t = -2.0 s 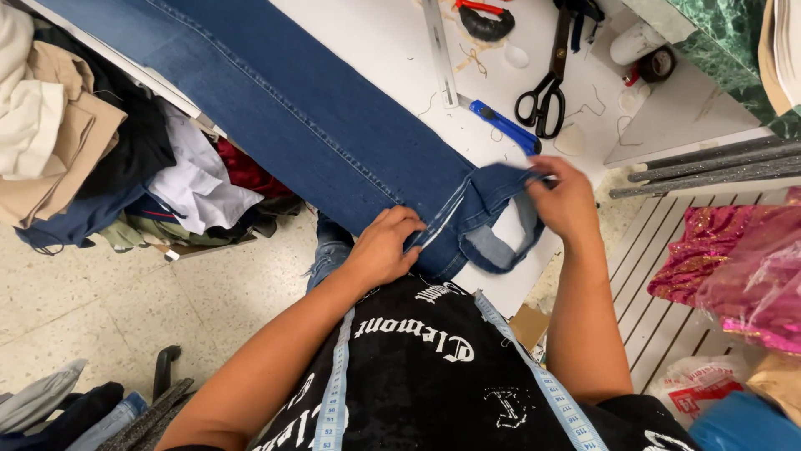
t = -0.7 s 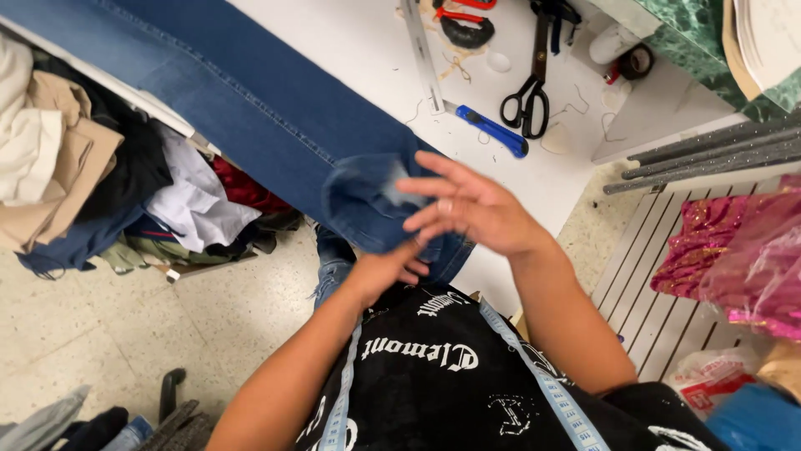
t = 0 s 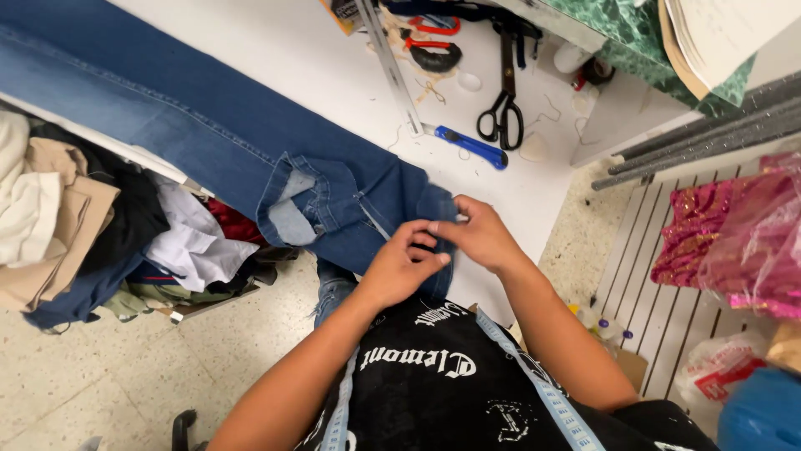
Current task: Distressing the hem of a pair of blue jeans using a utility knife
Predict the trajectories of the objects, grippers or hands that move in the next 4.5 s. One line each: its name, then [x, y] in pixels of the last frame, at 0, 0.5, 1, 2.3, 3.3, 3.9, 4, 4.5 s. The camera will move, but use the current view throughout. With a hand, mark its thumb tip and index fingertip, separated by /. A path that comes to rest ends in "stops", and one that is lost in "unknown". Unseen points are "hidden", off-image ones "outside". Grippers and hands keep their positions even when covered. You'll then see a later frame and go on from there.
blue utility knife: [471, 145] [471, 145] [471, 145] [492, 247] [521, 248] [424, 209] [425, 207] [417, 219]
cut-off denim hem piece: [433, 219] [409, 241] [417, 253] [432, 227] [399, 235] [373, 227] [374, 224] [370, 229]
left hand: [443, 261]/[428, 225] [401, 246]/[407, 257] [361, 233]/[366, 236] [408, 225]/[408, 217] [353, 198]/[355, 202] [345, 190]/[353, 196] [341, 187]/[349, 191] [334, 189]/[344, 195]
right hand: [433, 227]/[439, 217] [407, 270]/[407, 229] [472, 207]/[458, 209] [450, 215]/[447, 226] [495, 226]/[480, 221] [379, 193]/[378, 187] [377, 194]/[376, 188] [369, 203]/[369, 195]

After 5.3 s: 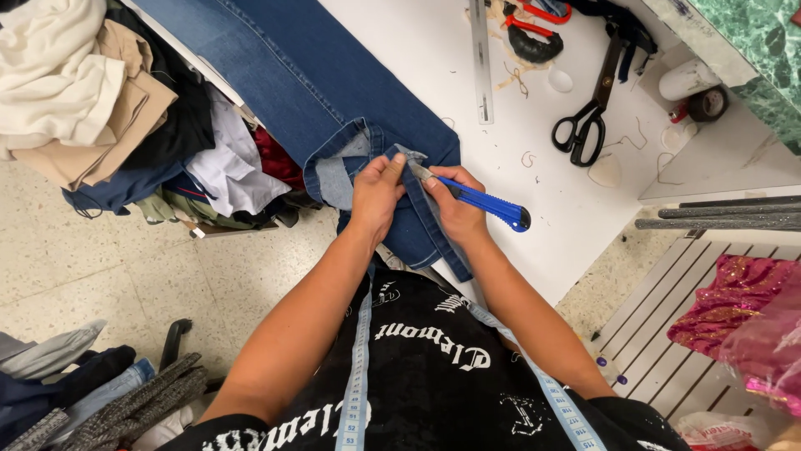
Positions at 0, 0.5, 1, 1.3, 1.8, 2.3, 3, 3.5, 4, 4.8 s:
blue utility knife: [482, 200] [480, 199] [483, 209] [494, 205] [493, 210] [490, 215] [495, 214] [526, 214] [505, 223] [498, 220]
cut-off denim hem piece: [425, 210] [428, 214] [433, 218] [436, 218] [434, 218] [436, 218] [435, 219] [446, 218] [433, 211] [433, 211]
left hand: [405, 153]/[404, 169] [402, 151]/[406, 170] [400, 150]/[400, 172] [411, 157]/[409, 179] [411, 168]/[413, 188] [411, 168]/[409, 190] [409, 165]/[411, 182] [438, 195]/[426, 202] [422, 182]/[426, 190] [428, 179]/[429, 191]
right hand: [430, 179]/[430, 170] [430, 177]/[431, 167] [429, 195]/[429, 186] [436, 191]/[435, 182] [439, 190]/[439, 181] [437, 197]/[435, 191] [439, 197]/[437, 191] [472, 197]/[468, 195] [457, 195]/[457, 189] [442, 199]/[442, 193]

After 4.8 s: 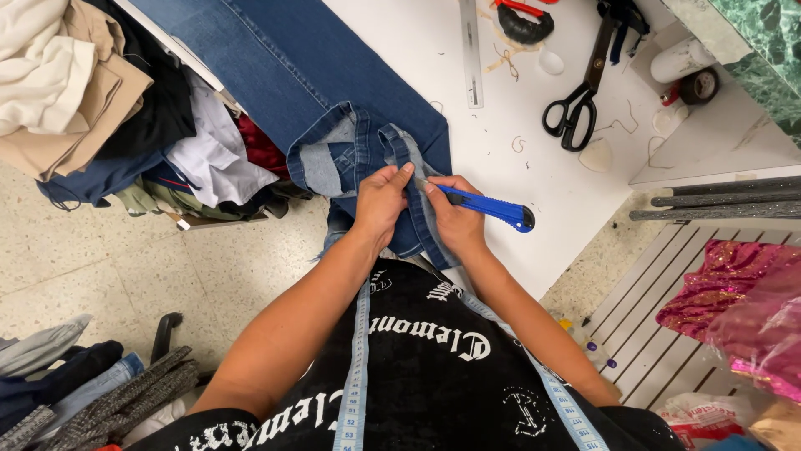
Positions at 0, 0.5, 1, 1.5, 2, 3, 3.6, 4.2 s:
blue utility knife: [486, 205] [486, 203] [490, 211] [505, 177] [482, 209] [423, 229] [495, 264] [560, 322]
cut-off denim hem piece: [419, 198] [419, 198] [421, 201] [427, 194] [422, 153] [414, 87] [452, 119] [489, 179]
left hand: [414, 165]/[416, 177] [416, 167]/[417, 180] [407, 166]/[411, 177] [400, 158]/[387, 146] [406, 146]/[409, 175] [405, 103]/[397, 129] [435, 128]/[424, 161] [467, 198]/[447, 232]
right hand: [428, 185]/[429, 178] [430, 185]/[429, 177] [434, 196]/[432, 190] [422, 161]/[446, 159] [407, 157]/[435, 155] [392, 117]/[407, 126] [443, 158]/[457, 169] [495, 236]/[524, 244]

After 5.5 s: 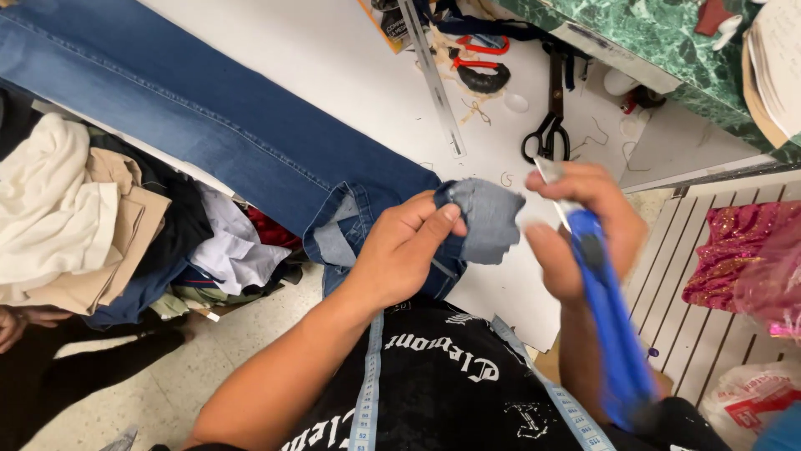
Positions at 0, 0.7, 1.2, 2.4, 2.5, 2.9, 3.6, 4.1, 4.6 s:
blue utility knife: [601, 298] [555, 310] [581, 322] [566, 273] [578, 286] [575, 337] [588, 343] [596, 351] [582, 290]
left hand: [450, 207]/[459, 235] [468, 227]/[471, 245] [468, 231]/[472, 249] [464, 228]/[447, 255] [464, 220]/[464, 249] [479, 238]/[484, 256] [471, 261]/[463, 282] [469, 260]/[459, 282] [468, 229]/[457, 258]
right hand: [526, 229]/[545, 198] [488, 245]/[504, 241] [521, 261]/[536, 257] [490, 197]/[524, 203] [508, 206]/[527, 199] [502, 273]/[504, 251] [526, 288]/[543, 282] [523, 290]/[538, 286] [482, 225]/[508, 228]

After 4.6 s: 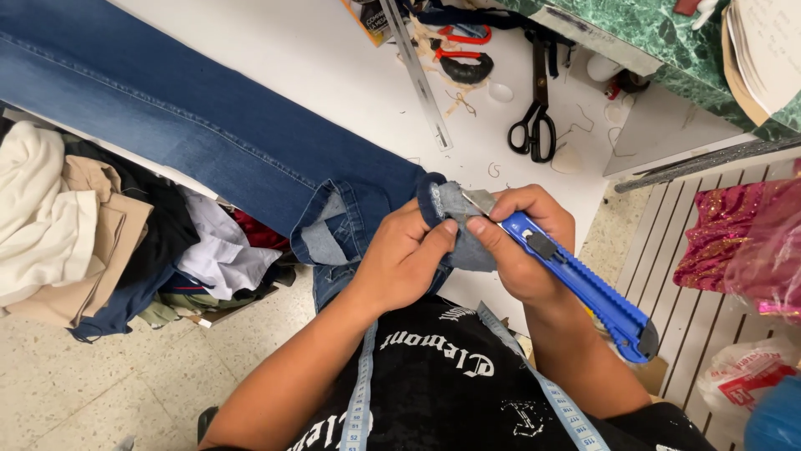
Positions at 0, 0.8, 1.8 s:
blue utility knife: [572, 278] [558, 326] [578, 323]
cut-off denim hem piece: [456, 223] [458, 207] [475, 219]
left hand: [454, 221]/[444, 251] [473, 230]/[476, 260] [469, 244]/[454, 278]
right hand: [469, 217]/[495, 219] [493, 255]/[514, 246] [524, 275]/[537, 265]

